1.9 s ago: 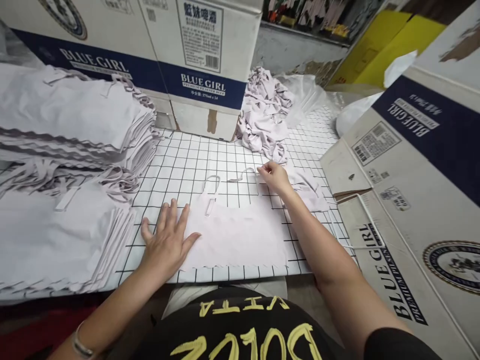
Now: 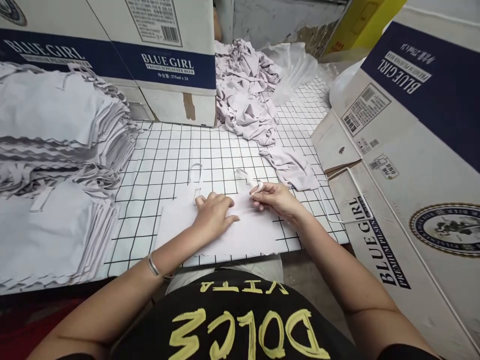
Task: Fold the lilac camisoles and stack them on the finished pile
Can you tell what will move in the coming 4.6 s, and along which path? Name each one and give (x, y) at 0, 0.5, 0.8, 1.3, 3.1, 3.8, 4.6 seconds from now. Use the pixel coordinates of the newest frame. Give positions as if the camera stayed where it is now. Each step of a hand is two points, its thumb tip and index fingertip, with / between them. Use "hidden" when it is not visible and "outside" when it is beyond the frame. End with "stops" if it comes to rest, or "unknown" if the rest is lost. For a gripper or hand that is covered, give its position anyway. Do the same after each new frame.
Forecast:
lilac camisole: (221, 226) (218, 225) (217, 226) (220, 225) (32, 229) stops
lilac camisole: (291, 168) (291, 168) (291, 168) (291, 168) (298, 167) (243, 188) (243, 179)
left hand: (238, 215)/(233, 210) (240, 211)/(237, 216) (238, 211)/(235, 217) (207, 211)/(199, 204) unknown
right hand: (253, 196)/(253, 194) (245, 206)/(250, 209) (247, 207)/(251, 211) (255, 208)/(267, 207) (261, 164)/(265, 161) (286, 186)/(283, 184) (251, 157)/(256, 149)

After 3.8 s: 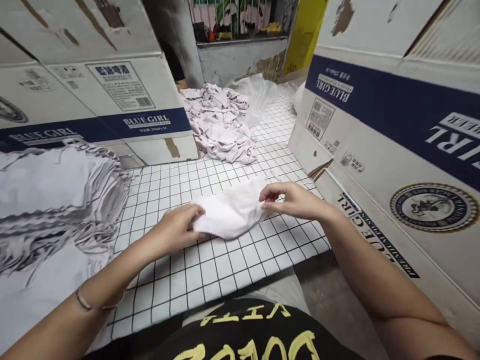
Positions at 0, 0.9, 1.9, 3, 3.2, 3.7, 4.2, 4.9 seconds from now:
lilac camisole: (231, 211) (227, 204) (192, 103) (229, 230) (227, 232) (222, 239) (220, 240) (226, 237)
left hand: (202, 225)/(203, 211) (225, 188)/(226, 186) unknown
right hand: (267, 201)/(265, 199) (227, 183)/(232, 175) (246, 99)/(257, 96) (250, 276)/(236, 243) (252, 277)/(238, 245) (213, 192)/(204, 195) (199, 211)/(197, 211) (210, 200)/(213, 198)

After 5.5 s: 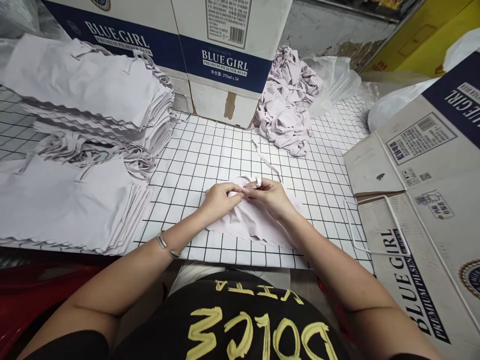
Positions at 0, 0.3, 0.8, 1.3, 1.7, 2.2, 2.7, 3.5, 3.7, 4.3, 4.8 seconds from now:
lilac camisole: (251, 218) (251, 218) (252, 219) (251, 219) (252, 221) (252, 215) (255, 217) (253, 225) (251, 225) (262, 234) (254, 227)
left hand: (242, 194)/(245, 194) (240, 197)/(244, 199) (236, 203)/(237, 203) (233, 202)/(230, 204) (234, 202)/(231, 204) (213, 207)/(204, 209) (202, 220)/(204, 201) unknown
right hand: (245, 192)/(248, 188) (245, 196)/(247, 190) (247, 193)/(255, 186) (243, 201)/(247, 196) (247, 204)/(248, 200) (282, 208)/(292, 206) (298, 227)/(302, 228) (260, 244)/(252, 215) (260, 246)/(252, 216) (320, 192)/(315, 195) (290, 204)/(291, 205)

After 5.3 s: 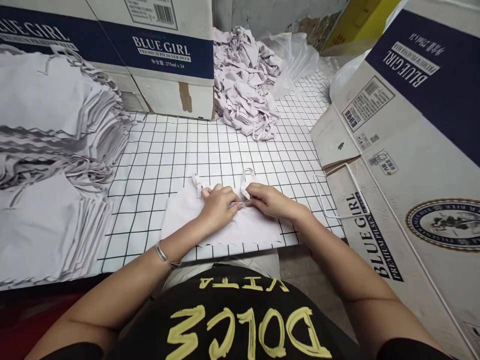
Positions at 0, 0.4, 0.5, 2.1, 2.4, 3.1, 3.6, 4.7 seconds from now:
lilac camisole: (225, 218) (223, 219) (222, 218) outside outside hidden hidden hidden
lilac camisole: hidden hidden hidden hidden hidden (263, 125) (273, 125) (307, 94)
left hand: (242, 205)/(239, 208) (240, 205)/(238, 208) (241, 205)/(237, 209) outside outside (165, 129)/(169, 120) (227, 167)/(233, 166) (304, 75)/(296, 82)
right hand: (250, 200)/(253, 203) (248, 201)/(249, 204) (248, 201)/(249, 205) (15, 203)/(5, 206) (30, 266)/(41, 255) (274, 120)/(276, 122) (292, 119)/(295, 121) outside

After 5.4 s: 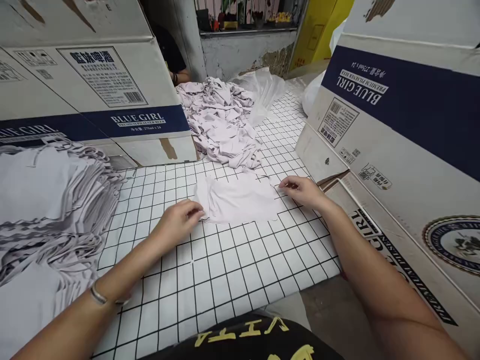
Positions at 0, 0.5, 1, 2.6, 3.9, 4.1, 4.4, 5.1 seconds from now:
lilac camisole: (240, 199) (232, 202) (219, 205) (228, 130) hidden hidden hidden hidden
left hand: (203, 213)/(204, 214) (214, 187)/(212, 190) (191, 202)/(198, 207) (234, 148)/(221, 135) unknown
right hand: (284, 190)/(281, 190) (224, 191)/(221, 187) (242, 208)/(241, 210) (232, 142)/(227, 135) (259, 158)/(257, 151) (276, 143)/(276, 139) (282, 146)/(284, 141) (243, 125)/(241, 128)

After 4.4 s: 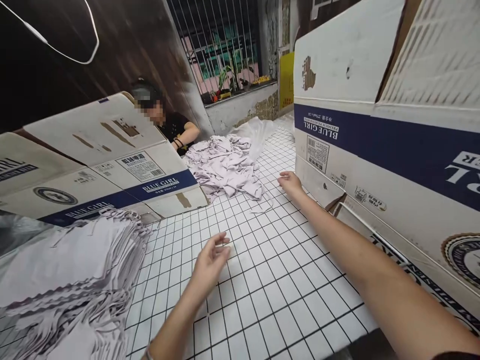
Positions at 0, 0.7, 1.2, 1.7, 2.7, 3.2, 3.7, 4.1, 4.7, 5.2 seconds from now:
lilac camisole: (241, 182) (237, 185) (244, 250) (246, 253) (244, 235) (208, 220) (194, 237) (190, 239) (226, 281) (231, 305)
left hand: (229, 247)/(226, 234) (222, 177)/(222, 181) (207, 227)/(205, 224) (227, 263)/(232, 267) (250, 247)/(249, 236) (173, 201)/(175, 205) (156, 219)/(166, 214) (139, 203)/(134, 208) (184, 317)/(191, 320) outside
right hand: (279, 179)/(280, 174) (238, 172)/(237, 174) (253, 200)/(255, 194) (242, 225)/(242, 222) (249, 194)/(253, 192) (258, 160)/(271, 164) (246, 212)/(250, 203) (252, 217)/(253, 210) (283, 266)/(275, 264) (294, 326)/(302, 316)

